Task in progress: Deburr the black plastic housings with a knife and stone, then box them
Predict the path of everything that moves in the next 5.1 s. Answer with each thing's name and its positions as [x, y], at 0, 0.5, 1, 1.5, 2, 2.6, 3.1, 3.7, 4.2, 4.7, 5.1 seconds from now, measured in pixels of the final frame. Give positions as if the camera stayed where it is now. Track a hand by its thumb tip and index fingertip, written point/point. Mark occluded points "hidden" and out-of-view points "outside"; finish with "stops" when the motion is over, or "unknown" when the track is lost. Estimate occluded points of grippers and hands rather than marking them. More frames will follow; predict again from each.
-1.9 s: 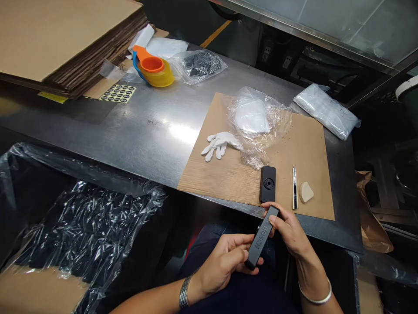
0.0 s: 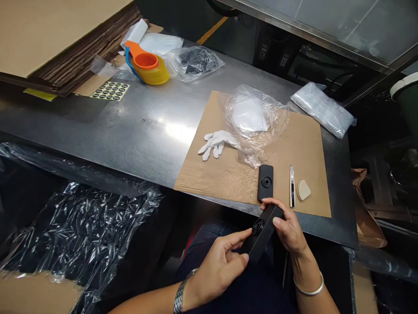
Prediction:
black plastic housing: [261, 235] [261, 235] [259, 236] [257, 236] [257, 237] [257, 237] [256, 236] [257, 235] [258, 235] [257, 235] [251, 184]
left hand: [253, 255]/[256, 229] [255, 255]/[267, 231] [248, 263]/[267, 239] [251, 245]/[264, 250] [251, 249]/[261, 252] [251, 248]/[261, 250] [249, 246]/[259, 249] [249, 247]/[259, 247] [252, 250]/[261, 237] [248, 252]/[257, 230] [234, 229]/[237, 211]
right hand: [273, 219]/[264, 201] [270, 220]/[261, 204] [266, 214]/[259, 205] [263, 214]/[258, 206] [262, 216]/[257, 208] [262, 216]/[257, 207] [260, 214]/[256, 206] [259, 215]/[254, 206] [263, 216]/[255, 202] [263, 216]/[254, 202] [252, 167]/[250, 165]

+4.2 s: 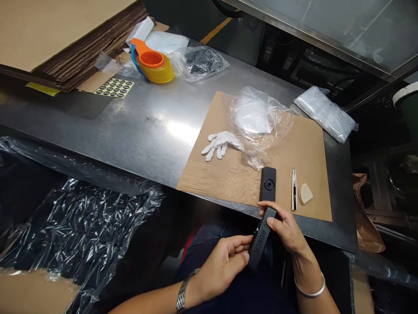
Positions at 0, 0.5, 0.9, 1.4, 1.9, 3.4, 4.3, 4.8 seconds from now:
black plastic housing: [261, 237] [260, 237] [253, 186] [243, 178] [243, 178] [243, 178] [234, 193] [226, 191]
small clear plastic bag: hidden hidden hidden hidden [256, 121] [238, 166] [216, 173] [217, 184]
left hand: [257, 254]/[265, 241] [253, 255]/[261, 233] [238, 231]/[240, 214] unknown
right hand: [267, 219]/[258, 205] [267, 219]/[257, 204] [256, 169]/[254, 168] [252, 132]/[254, 135] [259, 120]/[259, 129] [241, 162]/[244, 165] [240, 190]/[239, 195] [233, 192]/[232, 191]

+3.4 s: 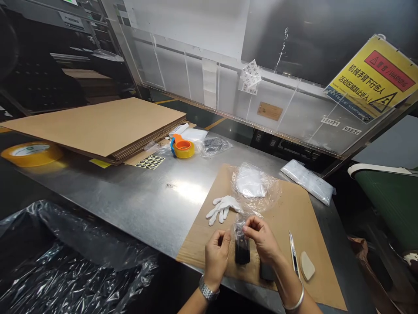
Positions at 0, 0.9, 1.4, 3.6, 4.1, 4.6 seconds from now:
black plastic housing: [242, 245] [233, 265] [224, 263] hidden hidden hidden
black plastic housing: [266, 269] [266, 269] [266, 269] hidden [264, 257] [266, 251]
small clear plastic bag: [239, 232] [217, 239] [217, 253] hidden hidden hidden
left hand: [230, 232]/[231, 242] [214, 239]/[218, 242] [219, 257]/[226, 249] unknown
right hand: [242, 228]/[244, 231] [240, 259]/[239, 266] [233, 262]/[231, 262] outside/[168, 312] [272, 261]/[267, 256] [266, 264]/[271, 248]

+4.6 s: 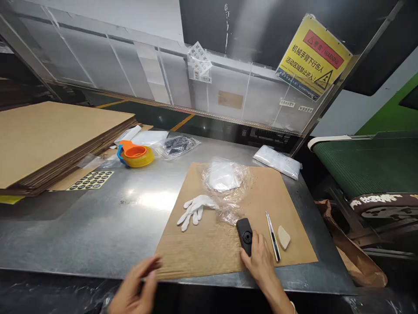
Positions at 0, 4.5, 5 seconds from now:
black plastic housing: [246, 236] [220, 264] [219, 265]
metal utility knife: [272, 237] hidden outside
left hand: [172, 271]/[171, 257] [203, 244]/[222, 229] [200, 244]/[220, 229]

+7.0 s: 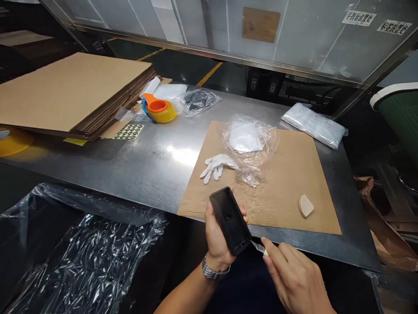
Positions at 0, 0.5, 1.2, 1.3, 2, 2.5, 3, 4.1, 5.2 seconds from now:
black plastic housing: [230, 221] [230, 221] [231, 222] [231, 222] [232, 223] [233, 219] [240, 223] [239, 226] [237, 223]
metal utility knife: [265, 251] [263, 252] [263, 252] [263, 252] [263, 253] [269, 241] [257, 272] [270, 244] [262, 270]
left hand: [213, 201]/[232, 190] [212, 200]/[232, 189] [216, 201]/[239, 204] [216, 201]/[240, 204] [215, 204]/[239, 198] [221, 198]/[243, 209] [230, 199]/[251, 209] [225, 201]/[251, 209] [222, 202]/[246, 213]
right hand: [271, 258]/[262, 240] [269, 257]/[261, 240] [270, 256]/[261, 240] [269, 255]/[261, 240] [269, 258]/[262, 242] [272, 247]/[265, 231] [260, 257]/[247, 249] [256, 253]/[260, 260] [246, 259]/[240, 259]

